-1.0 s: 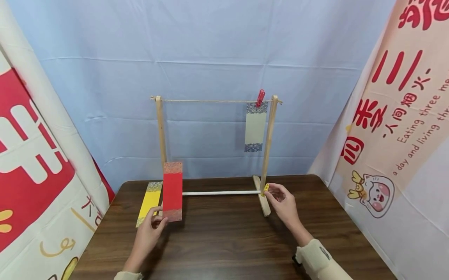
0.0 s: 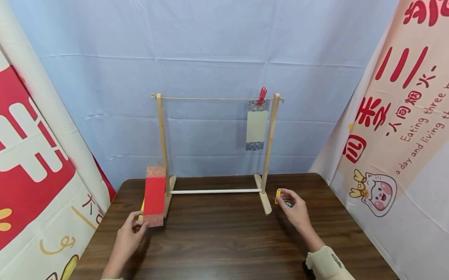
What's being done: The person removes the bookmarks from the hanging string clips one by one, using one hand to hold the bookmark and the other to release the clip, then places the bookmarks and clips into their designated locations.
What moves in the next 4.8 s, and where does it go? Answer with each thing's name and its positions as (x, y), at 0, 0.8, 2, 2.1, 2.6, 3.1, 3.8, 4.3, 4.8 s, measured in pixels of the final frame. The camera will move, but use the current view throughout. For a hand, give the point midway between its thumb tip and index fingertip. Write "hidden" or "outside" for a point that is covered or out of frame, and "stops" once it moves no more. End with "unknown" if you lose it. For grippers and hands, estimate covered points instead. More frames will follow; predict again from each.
red bookmark: (155, 196) (146, 199) (149, 202) (149, 202) (149, 203) (149, 205) stops
yellow clothespin: (278, 196) (282, 202) (285, 206) stops
left hand: (152, 218) (144, 219) (145, 218) (145, 218) (144, 218) (145, 218) (143, 220) stops
right hand: (283, 193) (287, 198) (289, 205) stops

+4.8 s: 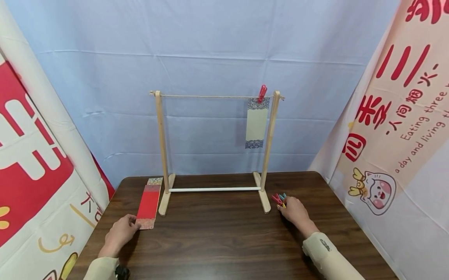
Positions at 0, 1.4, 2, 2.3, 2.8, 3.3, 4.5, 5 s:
left hand: (142, 221) (149, 216) (161, 211) (166, 207) (179, 200) (186, 196) (202, 184) (207, 178)
right hand: (286, 206) (287, 202) (285, 193) (284, 188) (281, 178) (280, 170) (276, 153) (274, 145)

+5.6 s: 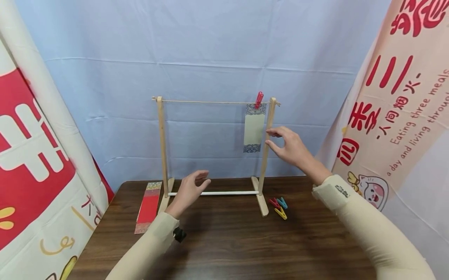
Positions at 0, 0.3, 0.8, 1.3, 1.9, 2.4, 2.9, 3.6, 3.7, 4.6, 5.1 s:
pale green bookmark with blue patterned ends: (254, 128) (254, 128) (254, 128) (254, 128) (254, 128) (254, 128) (254, 128) (254, 128) (253, 133) (252, 160) (248, 159)
left hand: (216, 176) (220, 173) (225, 167) (229, 163) (236, 160) (241, 158) (243, 155) (247, 157) stops
right hand: (271, 137) (272, 131) (271, 120) (272, 107) (270, 94) (264, 93) stops

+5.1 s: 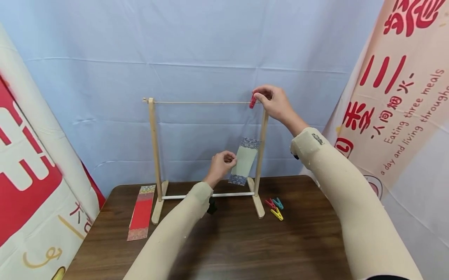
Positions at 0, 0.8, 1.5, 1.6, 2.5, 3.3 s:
pale green bookmark with blue patterned ends: (244, 161) (236, 162) (218, 167) (215, 167) (195, 172) (182, 181)
red clothespin: (253, 100) (255, 98) (256, 95) (256, 95) (263, 100) (269, 130)
left hand: (242, 160) (233, 161) (216, 166) (213, 167) (193, 172) (180, 182)
right hand: (259, 95) (261, 92) (262, 90) (262, 90) (271, 96) (277, 128)

